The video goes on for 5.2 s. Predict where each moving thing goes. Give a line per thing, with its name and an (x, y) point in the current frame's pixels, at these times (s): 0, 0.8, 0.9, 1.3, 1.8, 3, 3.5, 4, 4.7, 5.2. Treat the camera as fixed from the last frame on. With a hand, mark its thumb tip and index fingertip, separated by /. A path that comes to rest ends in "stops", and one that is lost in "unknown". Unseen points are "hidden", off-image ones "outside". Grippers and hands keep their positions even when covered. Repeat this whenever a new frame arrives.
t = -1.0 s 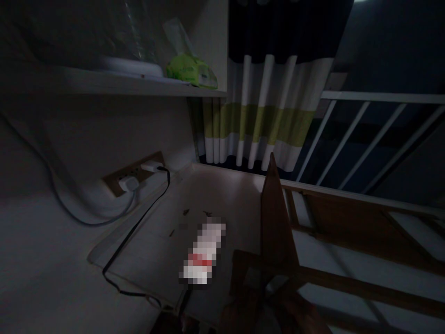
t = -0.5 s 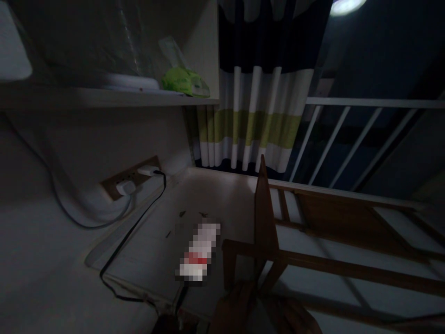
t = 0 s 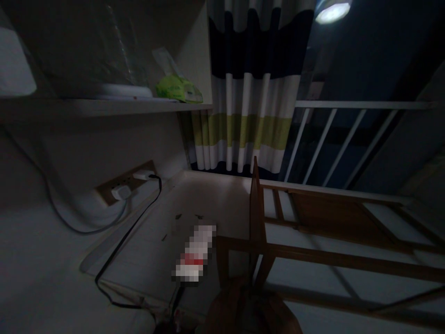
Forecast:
left hand: (241, 294)/(248, 280) (268, 276)/(243, 238) (269, 272)/(249, 237) (268, 275)/(252, 251) (266, 279)/(252, 252) (226, 302)/(244, 283) (227, 301)/(246, 286) stops

